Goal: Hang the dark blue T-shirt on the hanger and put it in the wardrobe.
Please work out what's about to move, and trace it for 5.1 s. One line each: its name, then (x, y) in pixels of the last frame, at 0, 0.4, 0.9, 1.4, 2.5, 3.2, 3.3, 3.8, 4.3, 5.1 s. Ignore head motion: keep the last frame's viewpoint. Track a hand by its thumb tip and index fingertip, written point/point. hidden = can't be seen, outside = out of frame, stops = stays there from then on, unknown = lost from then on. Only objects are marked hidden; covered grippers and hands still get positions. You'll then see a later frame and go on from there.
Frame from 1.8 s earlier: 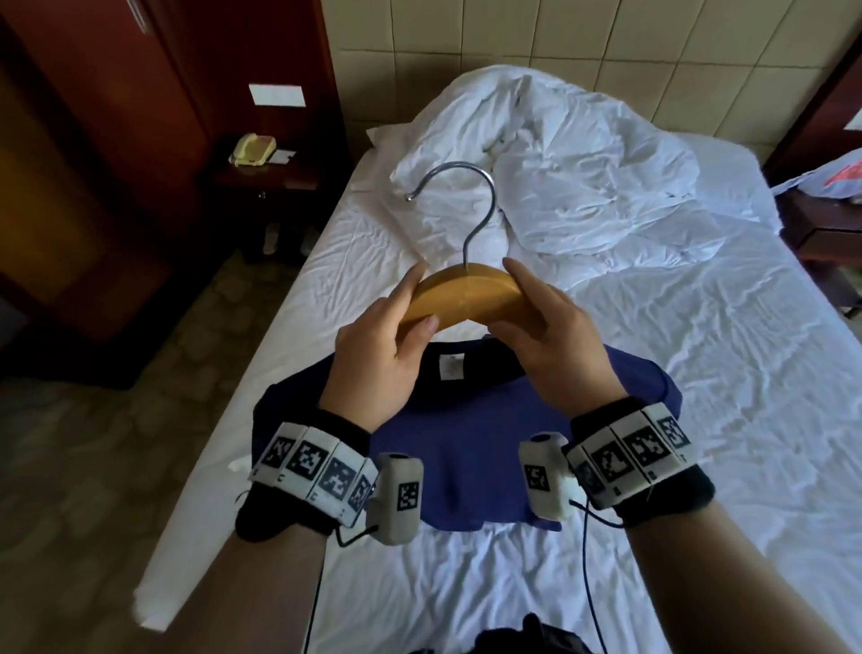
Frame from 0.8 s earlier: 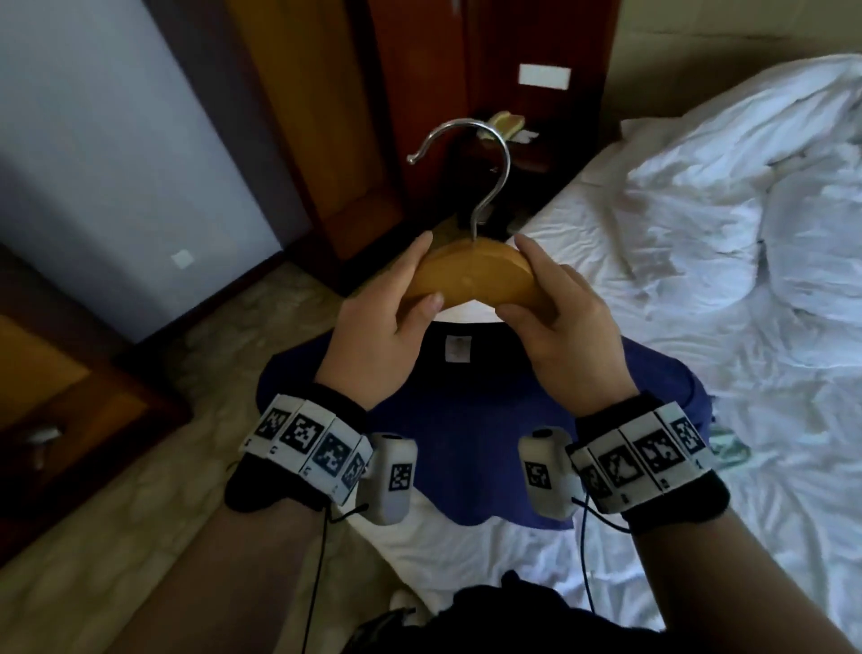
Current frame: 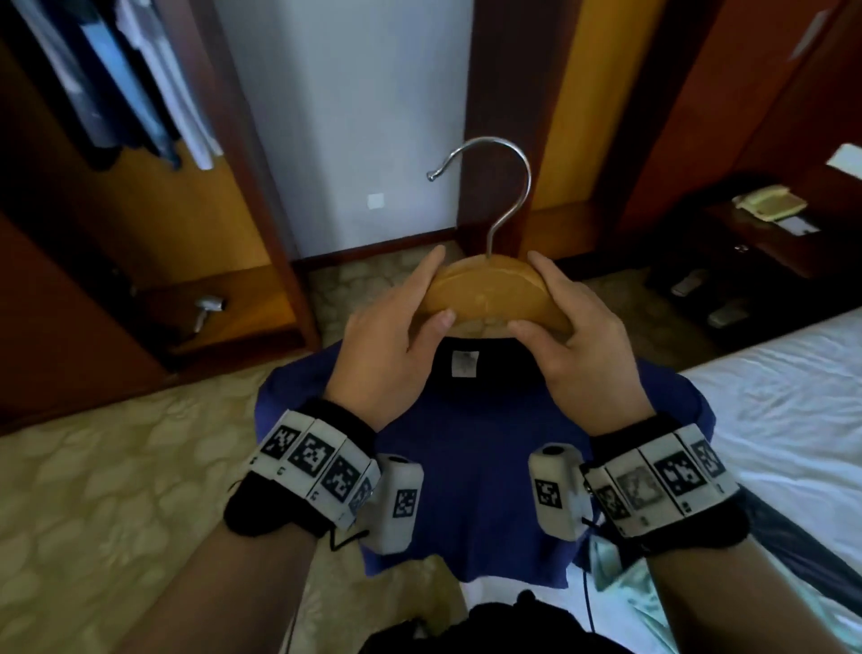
dark blue T-shirt: (474, 452) (327, 365) (215, 276) (107, 192) (7, 72) outside outside outside outside outside
wooden hanger with metal hook: (488, 287) (265, 231) (139, 127) (13, 54) outside outside outside outside outside outside
left hand: (450, 308)/(438, 240) (242, 254)/(219, 205) (120, 146)/(94, 110) outside outside outside outside outside outside outside
right hand: (511, 320)/(533, 249) (301, 254)/(304, 197) (166, 142)/(166, 105) (40, 71)/(32, 26) outside outside outside outside outside outside

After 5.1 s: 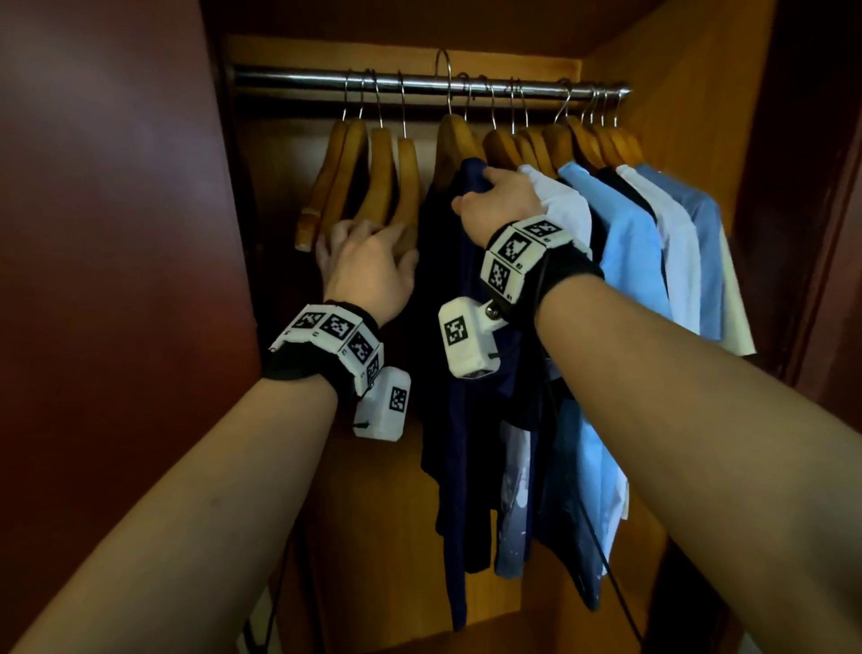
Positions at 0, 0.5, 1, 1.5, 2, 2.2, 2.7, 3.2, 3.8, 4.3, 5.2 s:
dark blue T-shirt: (455, 391) (464, 390) (462, 393) (461, 391) (443, 380) (436, 384) (449, 395) (452, 404) stops
wooden hanger with crossbar: (408, 182) (420, 177) (434, 185) (423, 173) (412, 168) (412, 168) (412, 168) (424, 166) (419, 165) (408, 133) outside
thick wooden hanger: (379, 182) (389, 181) (386, 197) (368, 197) (357, 184) (356, 184) (361, 181) (400, 181) (395, 188) (370, 182) (486, 175)
slim wooden hanger: (345, 182) (356, 188) (357, 190) (344, 184) (341, 171) (339, 169) (353, 155) (379, 156) (363, 168) (339, 170) (452, 155)
slim reddish wooden hanger: (322, 185) (336, 185) (335, 187) (323, 180) (319, 178) (314, 176) (332, 165) (361, 154) (346, 162) (322, 168) (432, 133)
left hand: (411, 250)/(402, 221) (444, 245)/(419, 218) (448, 235)/(414, 206) (429, 195)/(405, 178) (398, 156)/(394, 155) (392, 158)/(399, 170) (390, 169)/(401, 182) (379, 206)/(370, 190) (402, 239)/(386, 215) (379, 246)/(378, 218) outside/(644, 187)
right hand: (460, 192)/(479, 169) (478, 206)/(496, 186) (478, 207)/(500, 174) (479, 202)/(499, 173) (455, 190)/(470, 166) (446, 189)/(456, 172) (443, 187)/(462, 180) (414, 201)/(412, 206) (422, 198)/(423, 194) (423, 172)/(422, 157) outside

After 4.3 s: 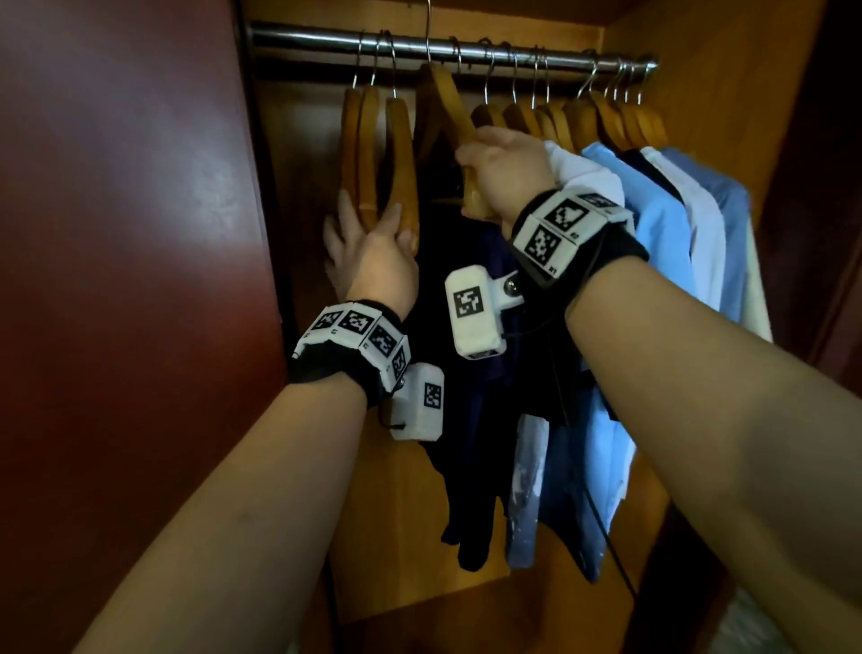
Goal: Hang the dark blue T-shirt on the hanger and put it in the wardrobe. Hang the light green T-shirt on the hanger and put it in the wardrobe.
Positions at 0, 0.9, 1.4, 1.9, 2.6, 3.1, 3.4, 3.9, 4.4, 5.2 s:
wooden hanger with crossbar: (444, 111) outside hidden hidden hidden hidden hidden hidden hidden hidden
thick wooden hanger: (401, 164) (579, 177) hidden hidden hidden hidden hidden hidden hidden hidden
slim wooden hanger: (369, 151) (546, 153) hidden hidden hidden hidden hidden hidden hidden hidden
slim reddish wooden hanger: (350, 148) (528, 127) hidden hidden hidden hidden hidden hidden hidden hidden
left hand: (402, 233)/(400, 202) outside/(729, 188) unknown
right hand: (455, 154)/(454, 137) outside unknown

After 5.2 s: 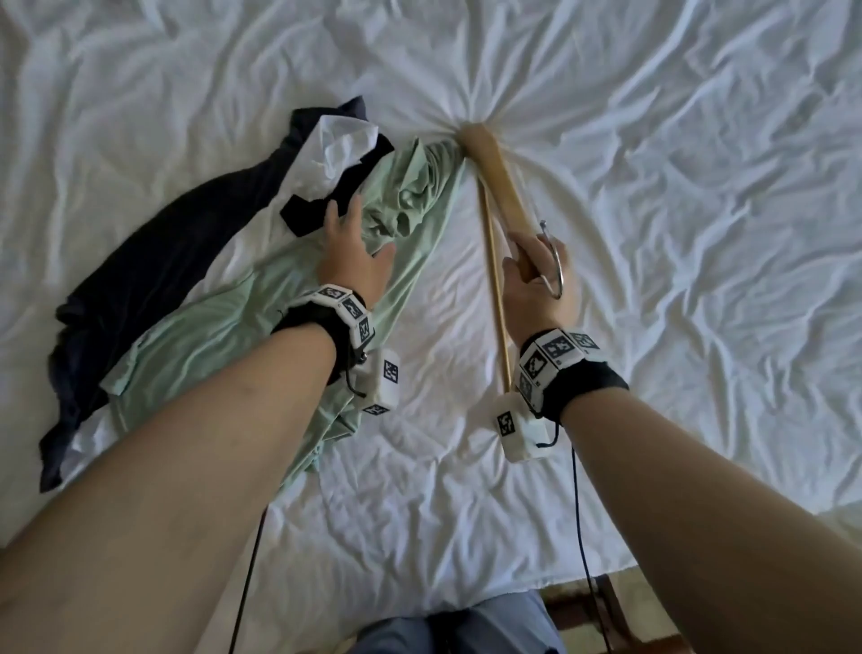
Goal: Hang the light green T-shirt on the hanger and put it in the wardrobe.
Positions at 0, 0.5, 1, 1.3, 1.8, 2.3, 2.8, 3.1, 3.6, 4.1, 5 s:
wooden hanger with crossbar: (528, 249) (523, 250) (485, 261) (417, 316) (430, 333) (420, 328) (434, 335) (439, 332) (449, 329) (439, 330) (225, 430)
light green T-shirt: (276, 310) (273, 328) (258, 358) (258, 383) (248, 389) (245, 391) (245, 415) (243, 395) (244, 380) (272, 404) (176, 487)
left hand: (391, 243)/(353, 196) (361, 240)/(365, 271) (272, 382)/(280, 407) (253, 481)/(242, 475) (303, 361)/(270, 352) (297, 404)/(302, 394) (359, 417)/(335, 453) (371, 362)/(368, 330) (374, 377)/(367, 375) (326, 347)/(321, 364) (66, 548)/outside
right hand: (509, 257)/(509, 239) (508, 259)/(506, 236) (469, 280)/(461, 249) (405, 342)/(389, 309) (423, 349)/(416, 322) (412, 353)/(398, 327) (419, 350)/(415, 323) (427, 347)/(422, 322) (435, 341)/(430, 316) (419, 347)/(416, 323) (102, 430)/(140, 384)

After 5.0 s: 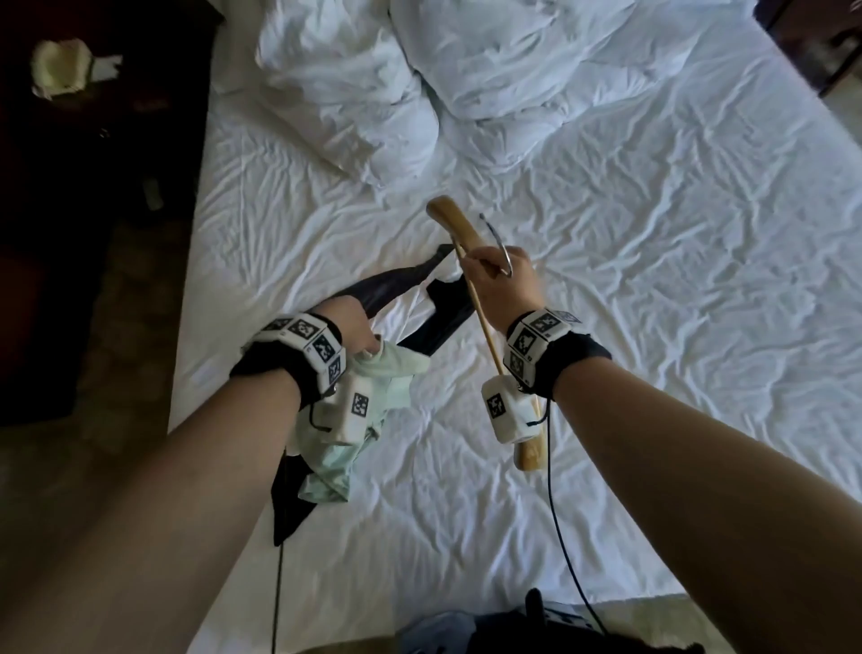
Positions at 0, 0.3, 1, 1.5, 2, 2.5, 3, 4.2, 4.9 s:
wooden hanger with crossbar: (488, 272) (466, 325) (473, 366) (461, 269) outside (745, 103) outside outside hidden
light green T-shirt: (364, 398) (353, 416) (389, 391) (376, 369) (359, 298) (446, 335) (506, 382) (522, 403) (505, 323)
left hand: (382, 345)/(351, 348) (346, 380)/(332, 385) (389, 331)/(389, 342) (347, 324)/(345, 330) (257, 242)/(248, 265) (234, 115)/(237, 111) outside (502, 73)/(540, 78) outside
right hand: (466, 258)/(463, 260) (443, 314)/(441, 314) (424, 343)/(429, 344) (428, 261)/(422, 270) outside (708, 25)/(674, 44) outside outside unknown

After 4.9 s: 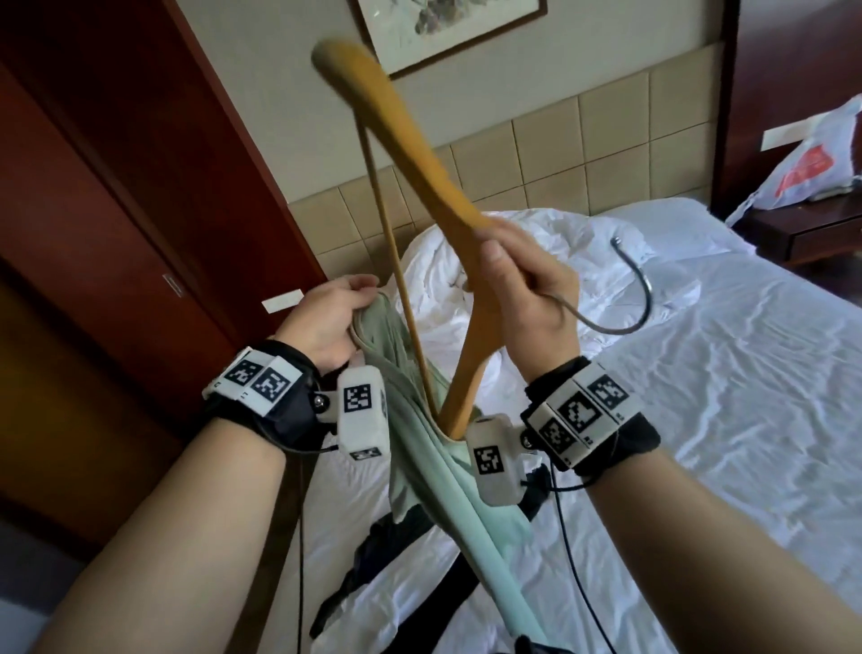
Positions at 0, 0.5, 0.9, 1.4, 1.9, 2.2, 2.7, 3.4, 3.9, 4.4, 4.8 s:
wooden hanger with crossbar: (485, 263) (478, 336) (476, 364) (448, 375) (454, 320) (456, 311) (475, 318) (481, 327) (495, 300) (461, 287) (441, 296)
light green T-shirt: (444, 479) (453, 471) (456, 464) (450, 500) (455, 489) (453, 489) (472, 482) (464, 487) (460, 483) (461, 473) (458, 490)
left hand: (370, 294)/(377, 285) (314, 294)/(333, 287) (285, 329)/(290, 320) (373, 325)/(378, 322) (406, 369)/(395, 360) (383, 354)/(383, 347) (369, 367)/(376, 366) (363, 385)/(365, 404) (322, 371)/(321, 408) (387, 365)/(384, 356) (425, 324)/(412, 283)
right hand: (485, 241)/(467, 228) (473, 326)/(464, 315) (473, 359)/(460, 353) (425, 379)/(413, 372) (444, 336)/(463, 296) (457, 323)/(469, 295) (472, 332)/(484, 289) (480, 341)/(491, 295) (494, 313)/(509, 264) (463, 302)/(474, 259) (466, 294)/(485, 251)

